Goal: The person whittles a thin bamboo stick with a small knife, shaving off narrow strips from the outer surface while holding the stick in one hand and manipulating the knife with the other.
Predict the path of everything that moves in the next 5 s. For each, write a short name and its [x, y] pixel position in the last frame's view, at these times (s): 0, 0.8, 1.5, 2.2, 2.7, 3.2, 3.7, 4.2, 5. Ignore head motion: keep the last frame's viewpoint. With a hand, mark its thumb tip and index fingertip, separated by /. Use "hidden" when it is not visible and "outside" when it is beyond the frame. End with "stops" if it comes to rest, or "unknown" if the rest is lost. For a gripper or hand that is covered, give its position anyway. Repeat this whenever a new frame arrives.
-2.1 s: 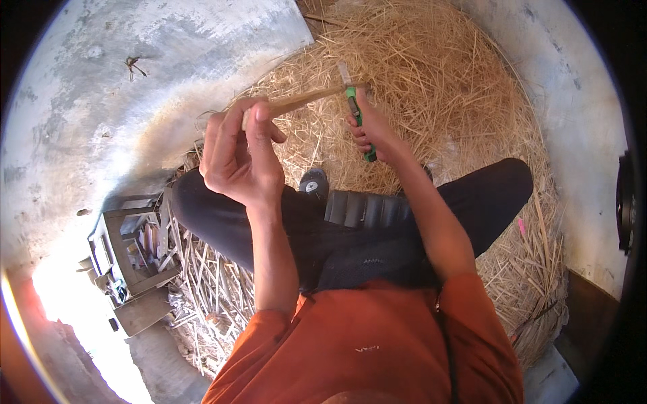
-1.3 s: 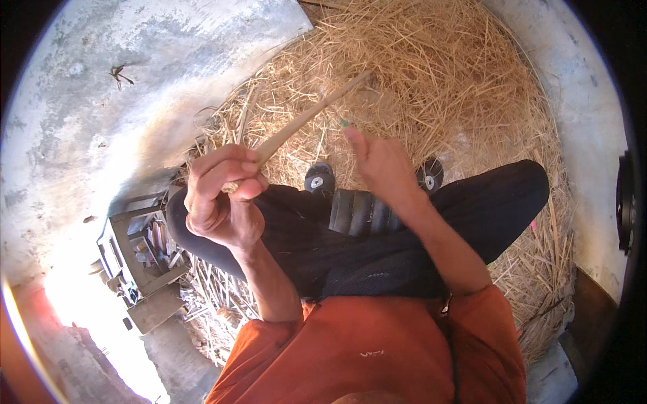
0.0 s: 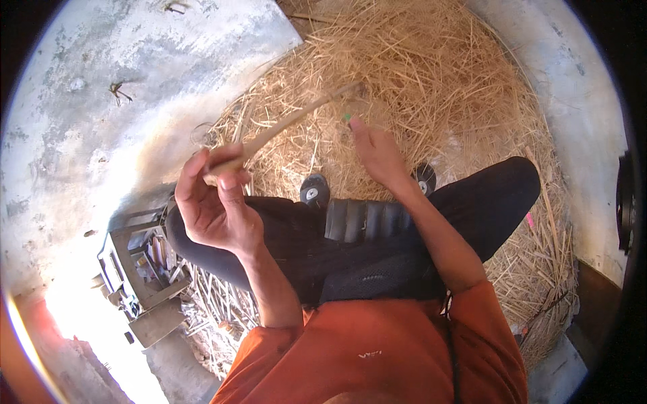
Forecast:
thin bamboo stick: [292, 118] [274, 127] [283, 133] [280, 139] [288, 133] [296, 133] [300, 137] [291, 134] [291, 129]
small green-handled knife: [347, 117] [296, 144] [304, 166] [303, 175] [342, 184] [319, 153] [334, 139] [310, 147] [309, 156]
left hand: [221, 172]/[202, 146] [215, 186]/[202, 169] [256, 184]/[222, 178] [229, 179]/[212, 178] [251, 157]/[231, 152] [262, 165]/[242, 156] [271, 191]/[241, 177] [252, 193]/[230, 181] [235, 185]/[214, 173]
right hand: [352, 120]/[363, 142] [304, 156]/[325, 175] [306, 180]/[324, 191] [302, 190]/[332, 195] [350, 204]/[361, 216] [319, 169]/[337, 170] [348, 151]/[342, 165] [327, 146]/[335, 153] [311, 164]/[334, 173]

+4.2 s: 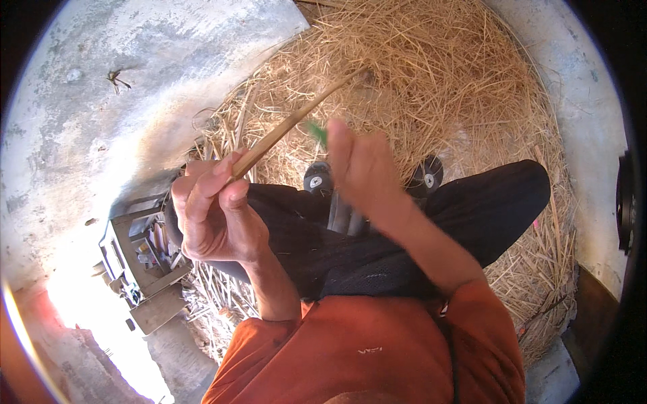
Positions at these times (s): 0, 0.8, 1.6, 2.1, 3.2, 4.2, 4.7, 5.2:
small green-handled knife: [317, 132] [316, 142] [334, 123] [363, 128] [301, 147] [347, 113] [352, 96] [321, 139]
left hand: [251, 183]/[228, 170] [233, 175]/[210, 160] [225, 186]/[207, 170] [204, 183]/[192, 166] [231, 190]/[211, 173] [225, 188]/[211, 166] [218, 178]/[206, 163] [236, 188]/[223, 171]
right hand: [336, 131]/[343, 139] [318, 150]/[342, 161] [342, 136]/[358, 157] [356, 141]/[374, 167] [309, 154]/[330, 175] [347, 117]/[362, 141] [359, 101]/[379, 121] [322, 158]/[334, 168]

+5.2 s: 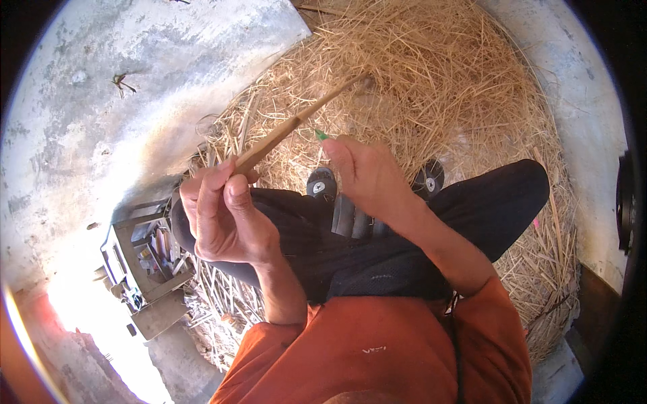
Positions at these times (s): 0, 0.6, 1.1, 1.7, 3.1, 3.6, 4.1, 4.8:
thin bamboo stick: [298, 119] [307, 120] [311, 112] [315, 115] [308, 121] [306, 119] [297, 113] [323, 124]
small green-handled knife: [320, 135] [343, 129] [344, 121] [362, 107] [349, 147] [331, 138] [340, 123] [331, 169]
left hand: [241, 178]/[229, 162] [246, 168]/[233, 154] [247, 170]/[235, 152] [246, 173]/[233, 152] [269, 170]/[249, 157] [256, 188]/[241, 157] [237, 175]/[219, 156] [281, 186]/[279, 181]
right hand: [322, 153]/[334, 164] [349, 137]/[356, 151] [346, 132]/[350, 147] [372, 116]/[378, 130] [353, 163]/[361, 178] [333, 156]/[344, 174] [339, 144]/[349, 160] [348, 168]/[346, 186]

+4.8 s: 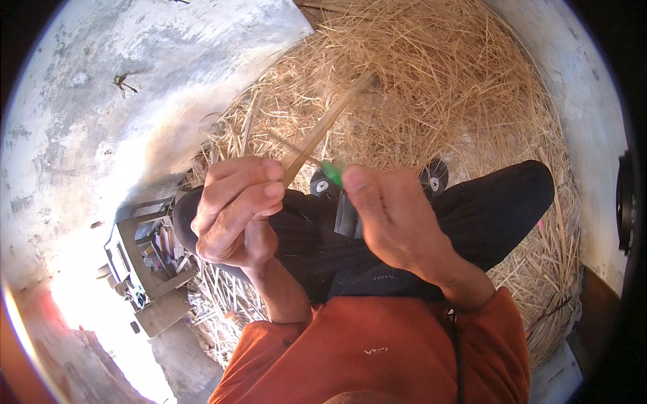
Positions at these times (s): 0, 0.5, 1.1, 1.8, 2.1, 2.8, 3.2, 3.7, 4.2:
thin bamboo stick: [322, 126] [329, 139] [341, 146] [329, 137] [300, 126] [325, 135] [317, 125] [313, 133] [325, 128]
small green-handled knife: [332, 172] [341, 172] [407, 161] [350, 168] [347, 169] [342, 170] [394, 138] [353, 131] [340, 160]
left hand: [279, 190]/[277, 186] [289, 200]/[292, 195] [305, 172]/[315, 173] [300, 202]/[279, 184] [261, 177]/[251, 170] [309, 217]/[281, 205] [300, 216]/[270, 194] [291, 203]/[263, 194] [291, 217]/[266, 191]
right hand: [349, 171]/[347, 189] [354, 160]/[356, 178] [416, 169]/[418, 153] [348, 186]/[372, 184] [406, 151]/[414, 153] [353, 164]/[361, 172] [396, 141]/[396, 157] [361, 150]/[378, 153] [349, 164]/[358, 173]

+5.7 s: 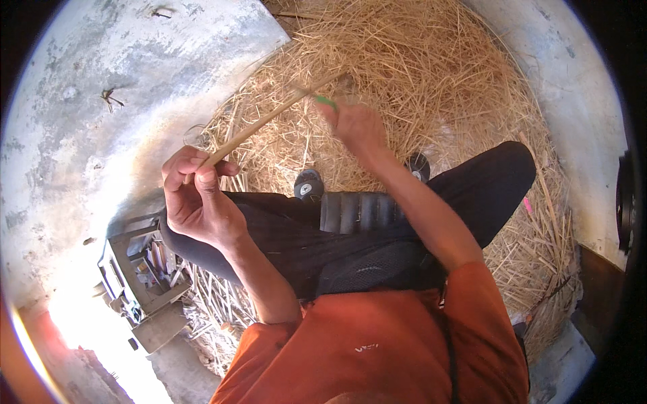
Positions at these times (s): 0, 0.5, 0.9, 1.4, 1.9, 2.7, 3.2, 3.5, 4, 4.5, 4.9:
thin bamboo stick: [267, 118] [273, 116] [268, 122] [279, 107] [276, 115] [273, 110] [270, 111] [262, 115] [284, 106] [290, 111] [272, 116]
small green-handled knife: [325, 101] [294, 138] [279, 143] [329, 112] [275, 136] [337, 119] [261, 176] [320, 130] [297, 158] [300, 146] hidden
left hand: [203, 162]/[199, 155] [227, 163]/[213, 170] [211, 168]/[203, 183] [211, 154]/[204, 170] [195, 157]/[202, 184] [218, 155]/[205, 165] [226, 168]/[212, 166] [222, 172]/[210, 169] [243, 160]/[224, 160] [251, 164]/[237, 159] [221, 155]/[216, 145]
right hand: [333, 102]/[345, 109] [301, 139]/[317, 163] [280, 153]/[302, 162] [334, 118]/[341, 137] [292, 145]/[313, 153] [341, 121]/[353, 137] [263, 195]/[293, 198] [319, 147]/[329, 153] [300, 164]/[315, 173] [300, 157]/[318, 167] [349, 113]/[360, 127]

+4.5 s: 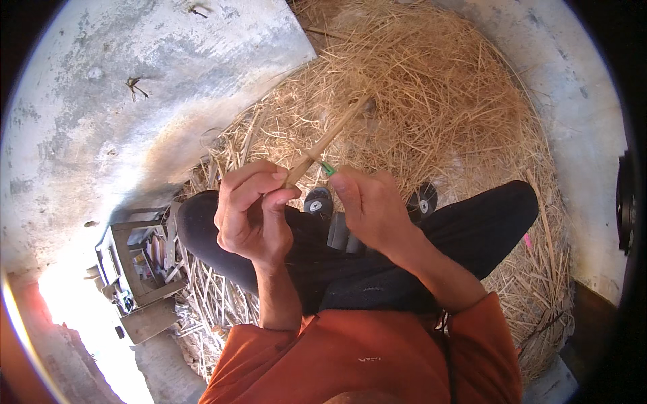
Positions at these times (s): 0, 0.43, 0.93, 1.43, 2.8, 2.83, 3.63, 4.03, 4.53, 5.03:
thin bamboo stick: [328, 137] [309, 139] [316, 131] [309, 132] [313, 144] [315, 141] [309, 137] [303, 145] [309, 133] [306, 132]
small green-handled knife: [328, 169] hidden hidden hidden [340, 146] [333, 147] [314, 161] [318, 154] [371, 130] [348, 126]
left hand: [286, 182]/[272, 175] [256, 169]/[253, 159] [256, 179]/[253, 161] [254, 184]/[249, 163] [288, 178]/[258, 177] [288, 179]/[259, 178] [267, 180]/[256, 175] [259, 181]/[253, 173] [260, 166]/[254, 159] [257, 166]/[249, 158]
right hand: [328, 180]/[341, 190] [371, 140]/[378, 154] [385, 130]/[388, 141] [399, 123]/[403, 136] [346, 152]/[352, 168] [341, 153]/[347, 169] [321, 170]/[334, 187] [319, 165]/[337, 175] [370, 142]/[372, 152] [355, 137]/[362, 152]

